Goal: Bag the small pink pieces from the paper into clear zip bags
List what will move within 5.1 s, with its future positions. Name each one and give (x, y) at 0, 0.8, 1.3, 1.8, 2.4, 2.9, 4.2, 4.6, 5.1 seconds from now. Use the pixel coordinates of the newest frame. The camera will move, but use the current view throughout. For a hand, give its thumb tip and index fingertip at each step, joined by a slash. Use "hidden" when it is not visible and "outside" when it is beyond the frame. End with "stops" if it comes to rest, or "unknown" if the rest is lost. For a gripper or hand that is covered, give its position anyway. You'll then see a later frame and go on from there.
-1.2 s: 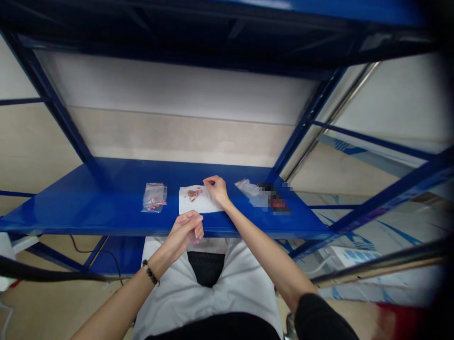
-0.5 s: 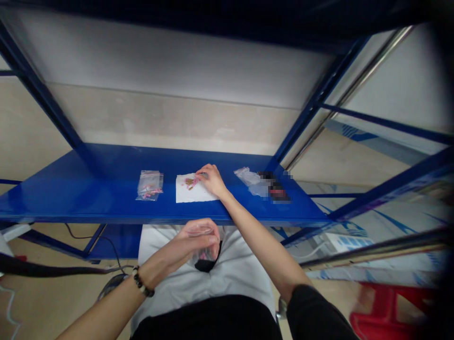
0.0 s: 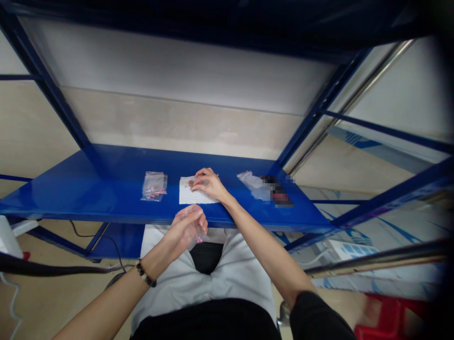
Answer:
clear zip bag with pink pieces: (196, 236) (202, 235) (203, 240) (192, 232) (195, 238) (195, 234) (196, 239) (201, 244) (221, 235)
left hand: (203, 210)/(200, 217) (219, 234)/(215, 234) (218, 230)/(215, 232) (207, 214)/(204, 216) (210, 225)/(206, 226) (208, 218)/(209, 219) (210, 228)/(207, 227) (211, 235)/(213, 228) (218, 236)/(227, 240)
right hand: (193, 187)/(193, 185) (199, 178)/(198, 177) (204, 178)/(202, 178) (200, 175)/(200, 176) (193, 211)/(192, 214) (201, 173)/(200, 174) (191, 217)/(192, 217) (201, 220)/(202, 222) (232, 222)/(236, 219)

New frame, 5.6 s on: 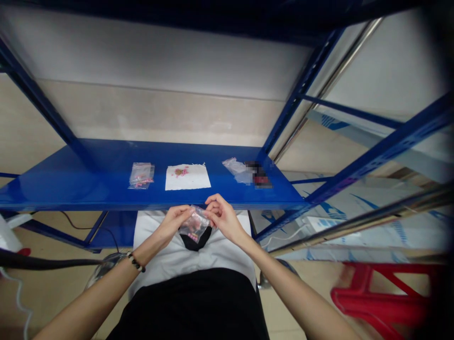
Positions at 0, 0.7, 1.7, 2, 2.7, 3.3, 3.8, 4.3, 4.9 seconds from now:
clear zip bag with pink pieces: (195, 224) (196, 219) (198, 224) (195, 220) (138, 170) stops
left hand: (196, 210)/(198, 217) (194, 205)/(194, 212) (196, 210)/(195, 218) (193, 206)/(196, 213) (139, 171)/(125, 156) (139, 177)/(134, 176) (156, 222)/(137, 253) (192, 249)/(190, 257) (187, 233)/(187, 238)
right hand: (204, 211)/(208, 204) (203, 209)/(205, 221) (205, 214)/(214, 222) (205, 211)/(208, 220) (207, 203)/(203, 204) (199, 204)/(199, 198) (199, 239)/(216, 260) (201, 234)/(214, 259) (211, 207)/(207, 214)

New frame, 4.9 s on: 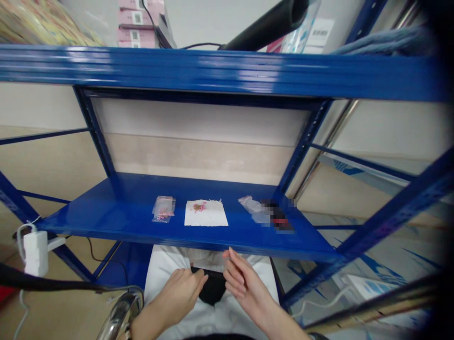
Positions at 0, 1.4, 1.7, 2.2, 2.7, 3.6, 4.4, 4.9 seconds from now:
clear zip bag: (248, 204) hidden (246, 204) (245, 197) (246, 184) (211, 297) hidden hidden
clear zip bag: hidden hidden hidden (252, 211) (246, 219) stops
left hand: (204, 278)/(202, 285) (205, 273)/(201, 282) (207, 276)/(204, 287) (206, 279)/(202, 289) (212, 269)/(208, 282) (220, 284)/(223, 288) (209, 283)/(217, 278) (212, 296)/(215, 293)
right hand: (230, 249)/(225, 256) (232, 202)/(232, 193) (245, 201)/(246, 202) (247, 190)/(244, 190) (254, 180)/(249, 181) (217, 278)/(213, 282) (220, 300)/(204, 296) (221, 311)/(206, 312)

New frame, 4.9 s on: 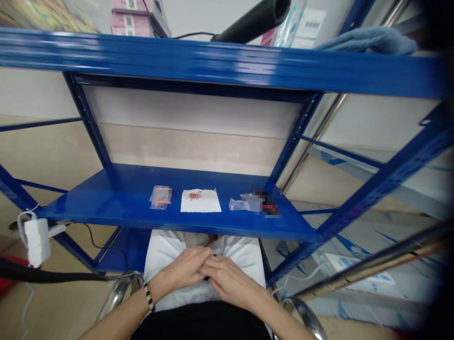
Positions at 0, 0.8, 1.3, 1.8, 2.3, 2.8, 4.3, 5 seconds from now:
clear zip bag: hidden hidden hidden (193, 251) (190, 234) (185, 239) (190, 235) (189, 234)
left hand: (205, 268)/(209, 266) (210, 275)/(215, 268) (207, 269)/(213, 267) (198, 247)/(196, 249) (204, 232)/(193, 235) (197, 225)/(191, 228) (198, 232)/(193, 231) (200, 230)/(193, 233)
right hand: (213, 279)/(200, 280) (206, 283)/(201, 282) (205, 280)/(206, 286) (211, 262)/(197, 257) (202, 191)/(201, 193) (201, 192)/(201, 193) (188, 224)/(186, 225) (202, 190)/(200, 190)

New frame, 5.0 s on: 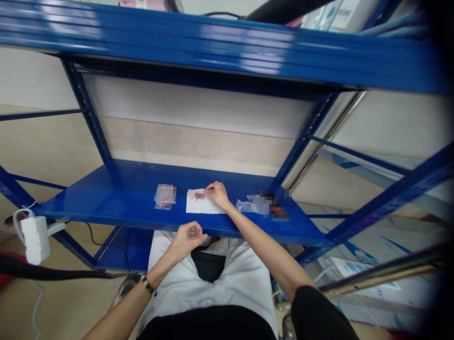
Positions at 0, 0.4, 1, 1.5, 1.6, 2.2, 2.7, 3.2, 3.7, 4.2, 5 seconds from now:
clear zip bag: (196, 239) (196, 241) (200, 243) (195, 251) (195, 252) (199, 248) (200, 245) (201, 249) (199, 250) (196, 246) (194, 252)
left hand: (209, 235)/(201, 237) (208, 235)/(199, 238) (214, 248)/(205, 246) (207, 235)/(204, 237) (206, 236)/(203, 238) (214, 250)/(206, 249) (216, 247)/(206, 246) (216, 252)/(207, 250) (215, 251)/(207, 249) (210, 241)/(204, 241) (210, 244)/(208, 242)
right hand: (207, 190)/(206, 191) (203, 194)/(203, 194) (202, 230)/(201, 233) (209, 217)/(205, 221) (211, 213)/(207, 216) (211, 193)/(205, 190) (208, 192)/(206, 192) (209, 194)/(209, 193) (214, 202)/(215, 203) (206, 212)/(206, 213) (204, 199)/(201, 201)

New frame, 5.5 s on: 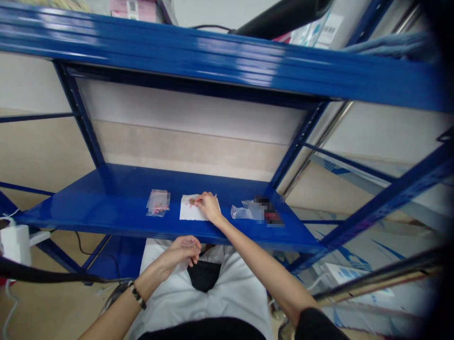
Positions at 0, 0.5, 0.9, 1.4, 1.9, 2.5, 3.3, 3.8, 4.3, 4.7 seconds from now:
clear zip bag: (187, 255) (185, 255) (191, 265) (185, 255) (190, 256) (190, 254) (186, 255) (194, 264) (201, 270) (205, 273)
left hand: (204, 252)/(201, 249) (197, 240)/(194, 237) (203, 259)/(198, 258) (196, 248)/(194, 246) (205, 250)/(202, 247) (201, 238)/(204, 238) (198, 240)/(200, 240) (208, 259)/(204, 254) (217, 278)/(216, 266) (219, 278)/(223, 270)
right hand: (196, 203)/(196, 204) (191, 205)/(191, 206) (186, 250)/(187, 251) (204, 211)/(201, 214) (197, 204)/(194, 203) (194, 200)/(192, 202) (190, 200)/(188, 199) (195, 217)/(197, 213) (202, 258)/(204, 256) (210, 261)/(208, 267)

